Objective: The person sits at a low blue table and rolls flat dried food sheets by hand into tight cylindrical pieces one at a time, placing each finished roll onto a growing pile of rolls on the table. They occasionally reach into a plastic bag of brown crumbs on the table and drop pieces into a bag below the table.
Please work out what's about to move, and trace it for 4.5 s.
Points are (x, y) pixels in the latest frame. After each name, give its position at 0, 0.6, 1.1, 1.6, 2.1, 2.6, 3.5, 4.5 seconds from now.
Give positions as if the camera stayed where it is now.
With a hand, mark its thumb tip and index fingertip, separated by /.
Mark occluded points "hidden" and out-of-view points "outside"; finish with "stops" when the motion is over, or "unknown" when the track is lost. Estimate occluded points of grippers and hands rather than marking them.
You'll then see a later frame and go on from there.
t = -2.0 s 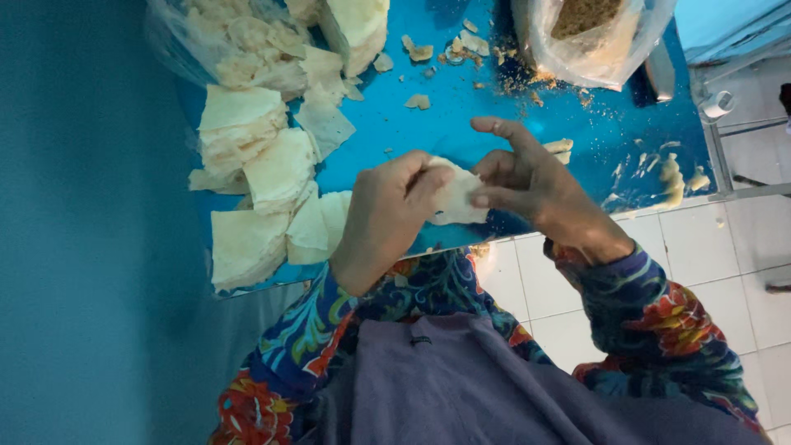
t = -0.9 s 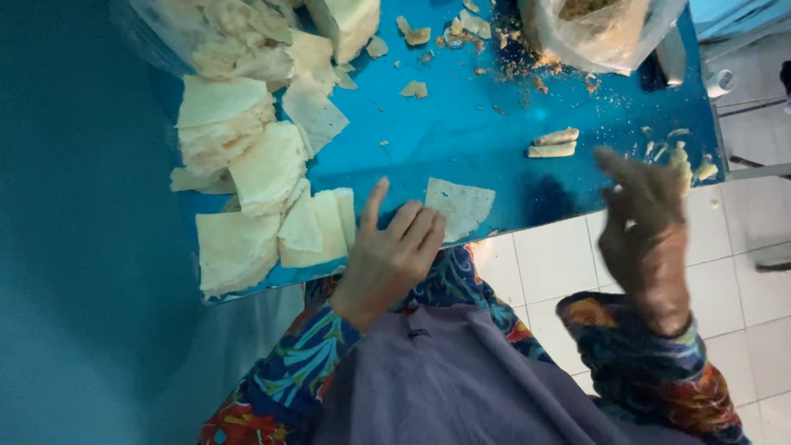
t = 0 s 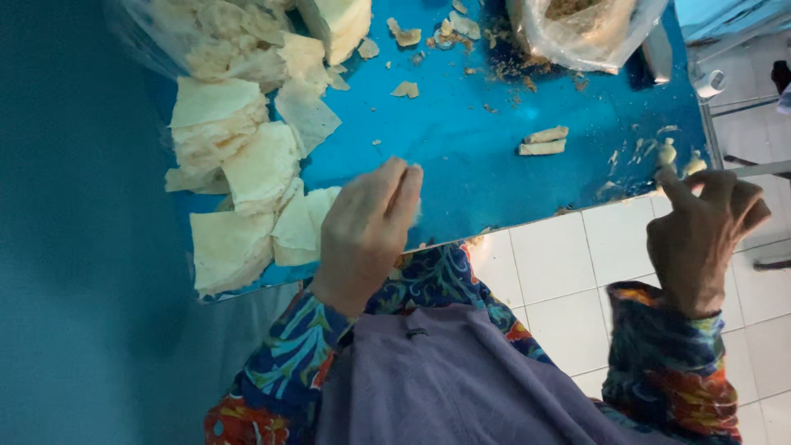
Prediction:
thin pale wrapper sheet: (415, 198) (437, 191) (451, 213) stops
left hand: (408, 196)/(418, 172) (420, 228)/(421, 215) (454, 260)/(453, 229) (441, 254)/(452, 228) (429, 260)/(446, 229) (428, 254)/(442, 230) (418, 237)/(407, 219) (425, 231)/(413, 226)
right hand: (693, 225)/(665, 192) (685, 227)/(649, 190) (518, 199)/(477, 184) (473, 201)/(446, 171) (524, 216)/(485, 199) outside unknown

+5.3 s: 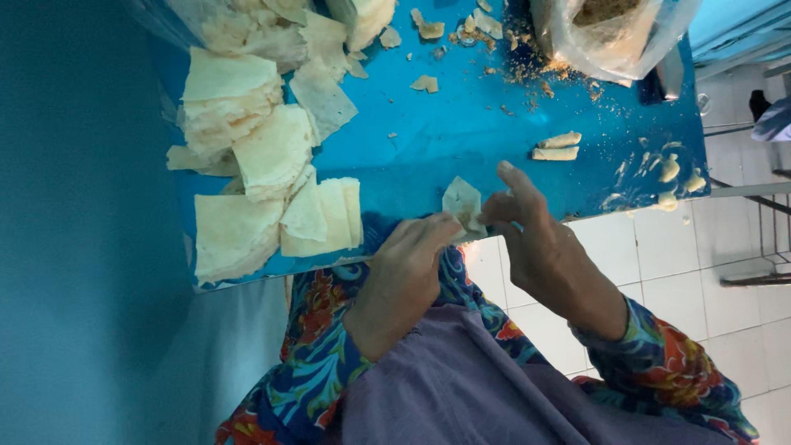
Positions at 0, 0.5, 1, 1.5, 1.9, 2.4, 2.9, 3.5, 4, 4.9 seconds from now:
thin pale wrapper sheet: (463, 208) (463, 201) (462, 198) (462, 195) (460, 203) (460, 197) (499, 183) (579, 164) stops
thin pale wrapper sheet: (323, 100) (323, 100) (323, 100) (323, 100) (323, 100) (323, 100) (333, 105) (354, 87) (450, 204) (458, 210)
left hand: (436, 247)/(454, 223) (448, 232)/(453, 219) (443, 236)/(449, 217) (448, 209)/(446, 199) (443, 216)/(445, 204) (454, 233)/(446, 188) (298, 103)/(300, 96) (335, 94)/(337, 94) (426, 189)/(448, 192) (437, 251)/(441, 220)
right hand: (498, 229)/(504, 169) (476, 234)/(476, 169) (481, 225)/(481, 181) (475, 213)/(470, 143) (472, 213)/(470, 143) (493, 231)/(467, 186) (493, 189)/(504, 143) (550, 184)/(632, 122) (471, 204)/(502, 112) (486, 207)/(442, 179)

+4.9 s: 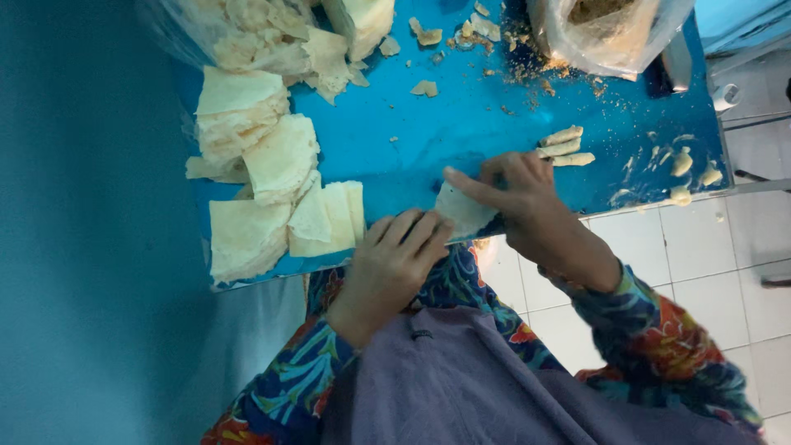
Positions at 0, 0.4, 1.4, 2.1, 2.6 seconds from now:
right hand: (495, 207)/(449, 181) (500, 186)/(458, 163) (530, 187)/(483, 163) (497, 185)/(457, 173) (510, 204)/(455, 188)

